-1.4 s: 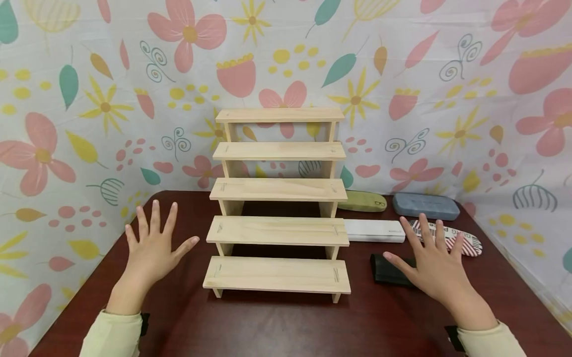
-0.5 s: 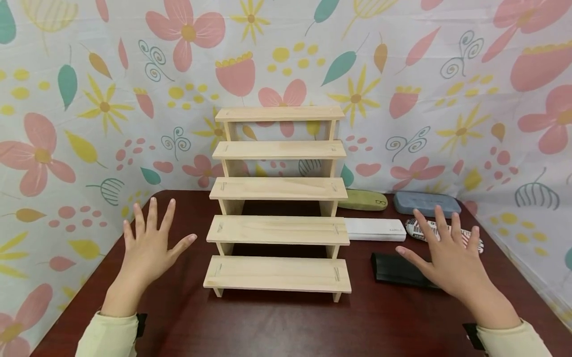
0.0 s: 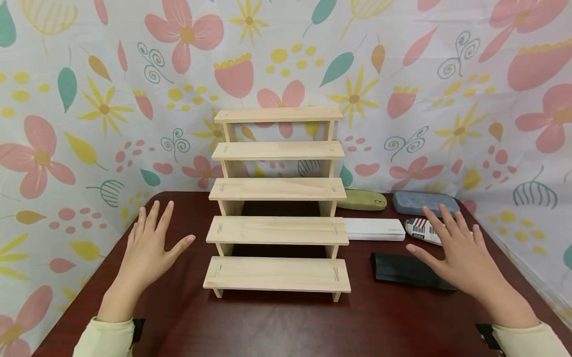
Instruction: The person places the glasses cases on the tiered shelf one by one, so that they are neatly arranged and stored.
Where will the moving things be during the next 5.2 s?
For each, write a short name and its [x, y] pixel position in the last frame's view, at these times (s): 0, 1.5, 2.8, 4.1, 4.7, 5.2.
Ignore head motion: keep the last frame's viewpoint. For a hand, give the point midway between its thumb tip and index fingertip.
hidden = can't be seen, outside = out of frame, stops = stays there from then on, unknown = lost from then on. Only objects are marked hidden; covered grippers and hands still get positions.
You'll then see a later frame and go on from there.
left hand: [191, 218] [205, 244] [220, 256] [223, 262] stops
right hand: [427, 228] [448, 245] [451, 262] [448, 271] [450, 268] [452, 266]

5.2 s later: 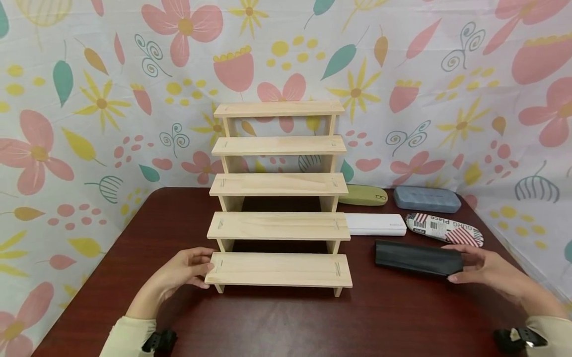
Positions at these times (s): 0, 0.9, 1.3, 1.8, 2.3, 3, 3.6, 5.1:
black glasses case: [418, 259] [425, 231] [420, 221] [390, 221] [354, 234] [312, 232] [303, 184] [284, 97]
right hand: [453, 261] [461, 235] [458, 227] [430, 228] [394, 239] [353, 231] [344, 186] [319, 93]

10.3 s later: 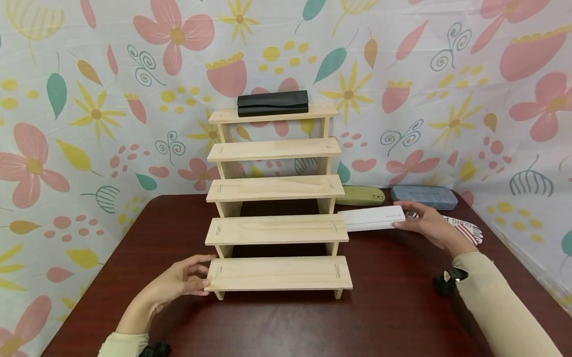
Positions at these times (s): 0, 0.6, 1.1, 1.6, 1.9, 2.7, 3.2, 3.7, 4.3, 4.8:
white glasses case: [372, 218] [399, 189] [399, 164] [374, 142] [347, 134] [282, 135] [270, 140] stops
right hand: [404, 213] [437, 193] [437, 170] [414, 145] [387, 134] [319, 130] [307, 134] [311, 137] [336, 132] [388, 148]

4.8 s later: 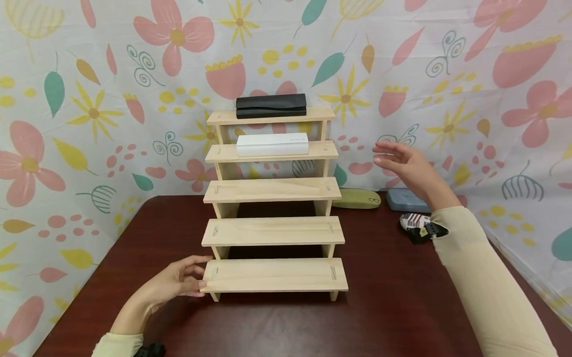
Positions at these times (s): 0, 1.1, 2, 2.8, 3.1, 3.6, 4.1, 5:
olive green glasses case: [356, 198] [356, 198] [355, 197] [356, 195] [362, 195] [368, 191] [379, 185] [386, 178]
right hand: [384, 151] [379, 192] [379, 198] [377, 195] [385, 194] [396, 191] [412, 186] [424, 184]

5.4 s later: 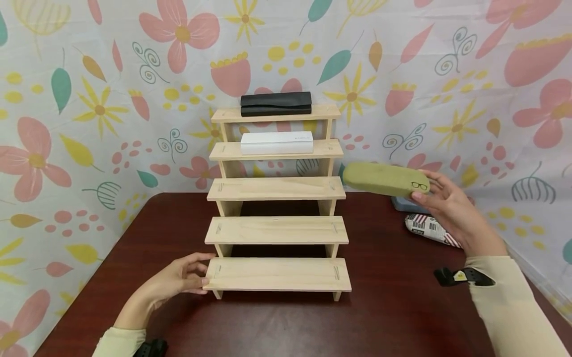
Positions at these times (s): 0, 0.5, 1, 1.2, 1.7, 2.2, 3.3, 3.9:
olive green glasses case: [386, 179] [358, 182] [316, 182] [299, 182] [274, 180] stops
right hand: [426, 184] [398, 182] [353, 180] [335, 178] [309, 175] [308, 175] [350, 174] [435, 192]

